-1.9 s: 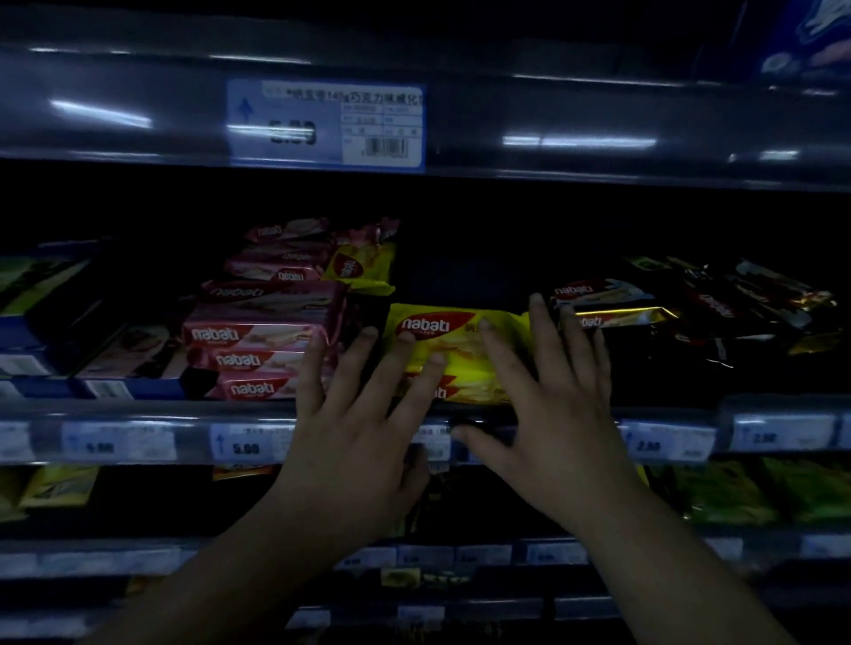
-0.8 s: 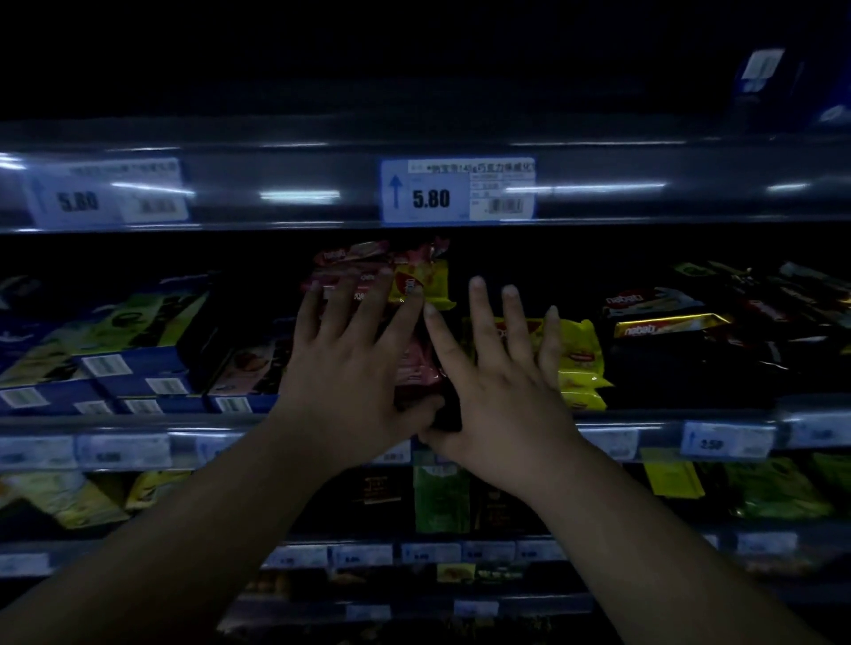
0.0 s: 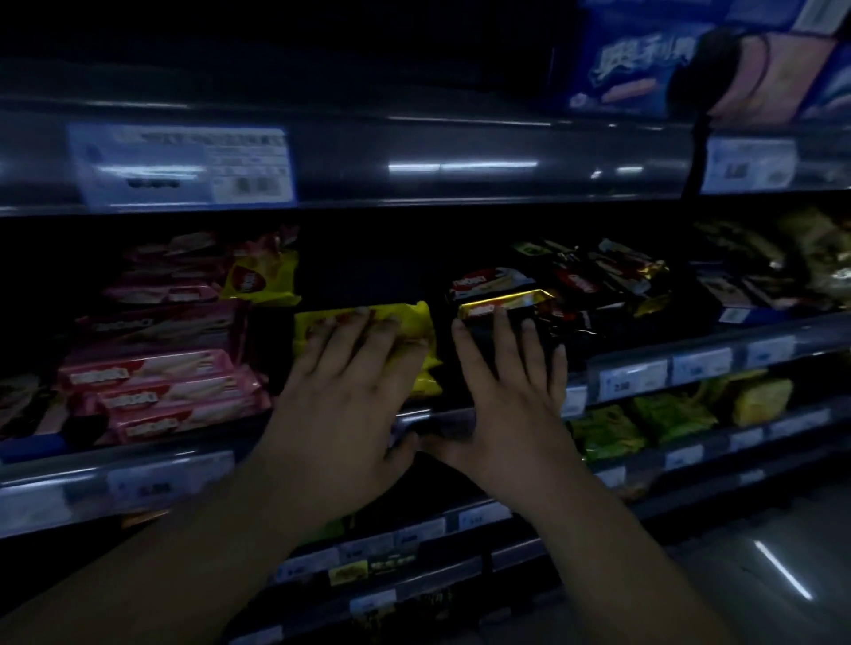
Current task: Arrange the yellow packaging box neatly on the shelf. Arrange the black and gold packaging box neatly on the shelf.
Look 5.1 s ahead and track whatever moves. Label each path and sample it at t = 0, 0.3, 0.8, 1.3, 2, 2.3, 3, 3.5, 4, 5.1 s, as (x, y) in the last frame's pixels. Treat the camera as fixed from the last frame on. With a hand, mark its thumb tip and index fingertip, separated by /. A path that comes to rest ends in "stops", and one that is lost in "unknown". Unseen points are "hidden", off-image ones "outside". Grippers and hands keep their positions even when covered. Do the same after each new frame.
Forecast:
black and gold Nabati wafer packs: (499, 293) (499, 293) (499, 293) (502, 292) (509, 330) (512, 334) (540, 357) stops
black and gold Nabati wafer pack: (628, 270) (628, 270) (628, 270) (628, 270) (628, 270) (628, 270) (628, 270) (628, 270) (628, 270) (676, 263)
left hand: (416, 447)/(411, 350) (544, 396)/(523, 322) (535, 391)/(511, 333) (578, 338)/(531, 286) (554, 373)/(523, 344) (570, 395)/(528, 361) (691, 351)/(653, 284) (678, 356)/(615, 306) (678, 349)/(631, 296) (702, 317)/(678, 255)
right hand: (407, 434)/(459, 314) (530, 400)/(536, 293) (538, 326)/(554, 257) (624, 309)/(603, 281) (533, 355)/(512, 295) (528, 361)/(500, 319) (653, 296)/(649, 258) (678, 308)/(700, 265) (660, 303)/(680, 254) (695, 292)/(726, 240)

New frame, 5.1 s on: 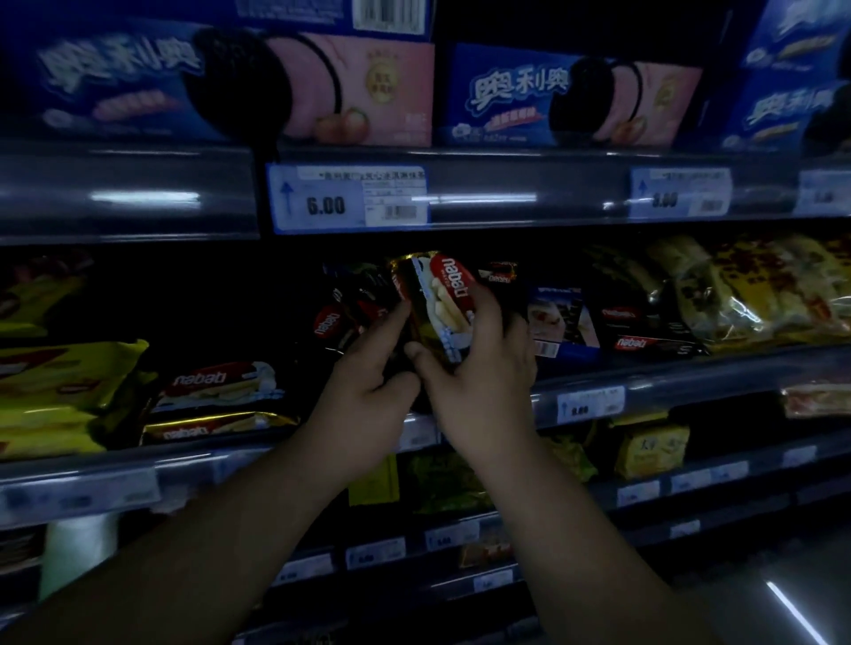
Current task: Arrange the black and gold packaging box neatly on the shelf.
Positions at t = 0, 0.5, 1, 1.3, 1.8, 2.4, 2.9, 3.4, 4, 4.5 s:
black and gold Nabati wafer pack: (439, 303) (230, 324) (214, 371) (221, 376) (266, 395) (201, 378) stops
blue and pink strawberry wafer roll box: (561, 323) (561, 323) (561, 323) (561, 323) (561, 323) (561, 323) (547, 319) (248, 317) outside outside
left hand: (413, 373)/(408, 296) (180, 351)/(167, 299) (114, 403)/(127, 357) (179, 432)/(188, 378) (251, 428)/(252, 362) (479, 429)/(487, 359) (489, 400)/(483, 335) (193, 340)/(195, 292) outside outside
right hand: (412, 342)/(469, 279) (230, 396)/(278, 309) (236, 409)/(230, 348) (223, 421)/(210, 349) (267, 404)/(297, 306) (524, 350)/(573, 300) (527, 340)/(553, 311) (226, 382)/(258, 307) outside outside

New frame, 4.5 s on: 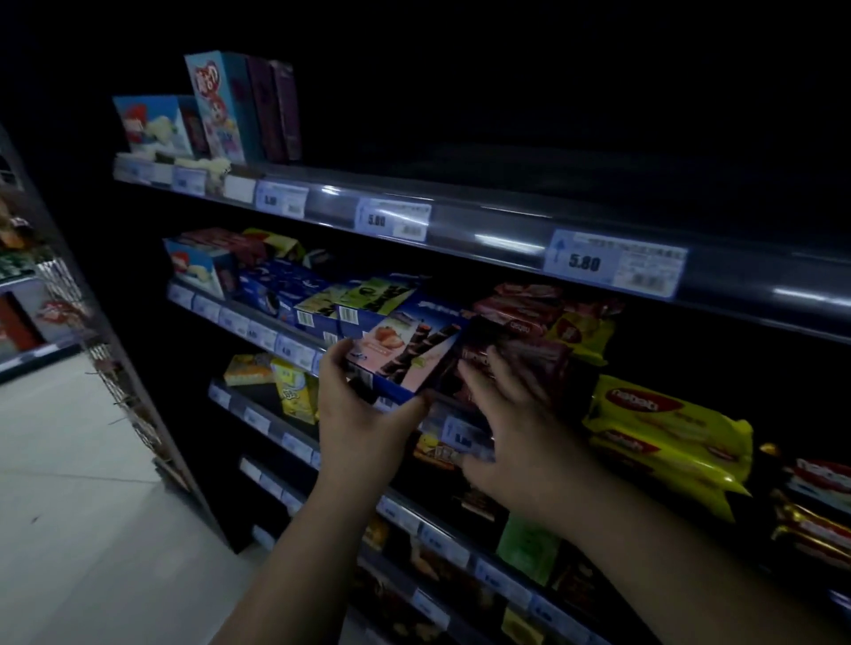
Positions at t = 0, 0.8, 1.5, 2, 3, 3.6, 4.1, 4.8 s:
blue and pink strawberry wafer roll box: (406, 346) (433, 341) stops
left hand: (430, 390)/(363, 335) (453, 365)/(378, 324) (736, 442)/(696, 367) outside outside outside outside outside
right hand: (451, 444)/(461, 347) (481, 442)/(492, 365) (707, 488)/(734, 382) outside outside outside outside outside

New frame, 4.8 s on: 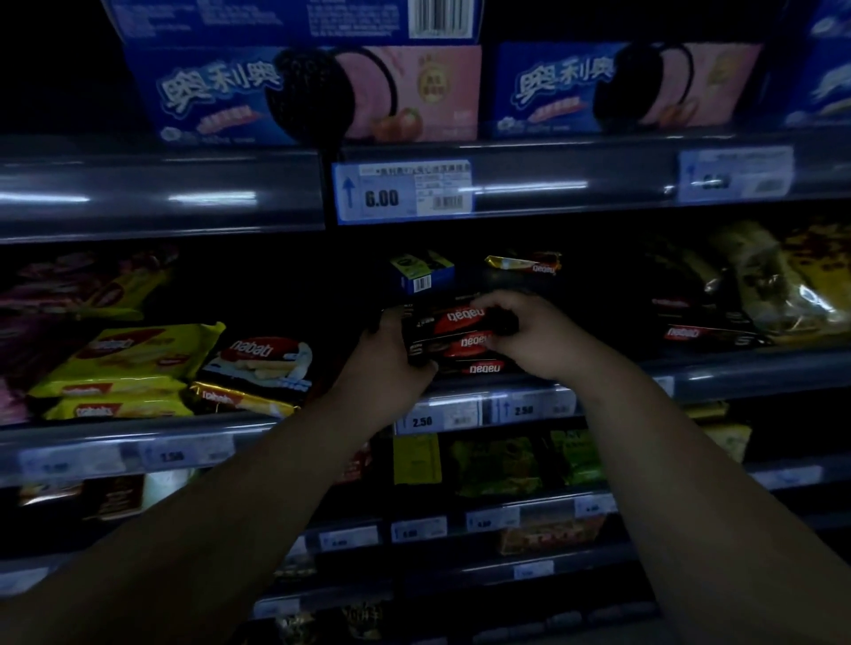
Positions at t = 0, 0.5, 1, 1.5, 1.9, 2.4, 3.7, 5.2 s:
black and gold Nabati wafer pack: (255, 370) (255, 370) (255, 370) (255, 370) (255, 370) (255, 370) (271, 363) (281, 370)
bunch of black and red Nabati packs: (455, 339) (453, 345) (385, 348) stops
pair of black and red Nabati packs: (698, 319) (698, 319) (698, 319) (698, 319) (637, 331) (473, 275) (395, 328) (389, 324)
left hand: (438, 361)/(411, 302) (427, 366)/(416, 314) (555, 377)/(546, 307) (668, 379)/(663, 308) (639, 380)/(626, 302) (478, 342)/(463, 262) (286, 417)/(289, 366) (578, 346)/(539, 288)
right hand: (478, 341)/(465, 299) (481, 358)/(478, 327) (576, 342)/(586, 299) (689, 335)/(717, 300) (661, 340)/(665, 314) (509, 304)/(506, 281) (432, 361)/(434, 328) (540, 333)/(551, 265)

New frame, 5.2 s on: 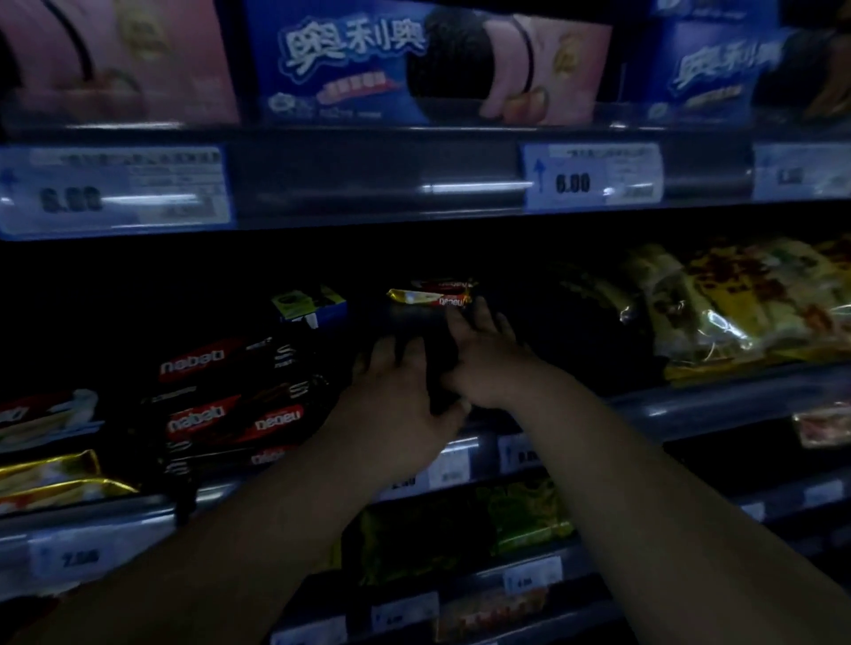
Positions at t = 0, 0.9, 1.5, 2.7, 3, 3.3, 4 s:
black and gold Nabati wafer pack: (433, 294) (488, 355) (320, 389) outside outside (17, 417) (1, 411)
left hand: (466, 394)/(423, 325) (474, 388)/(444, 310) (258, 357)/(212, 314) outside outside outside (30, 512)/(58, 404)
right hand: (435, 377)/(447, 298) (492, 390)/(520, 319) (274, 576)/(326, 392) outside outside/(30, 334) (85, 473)/(139, 356) (129, 500)/(161, 357)

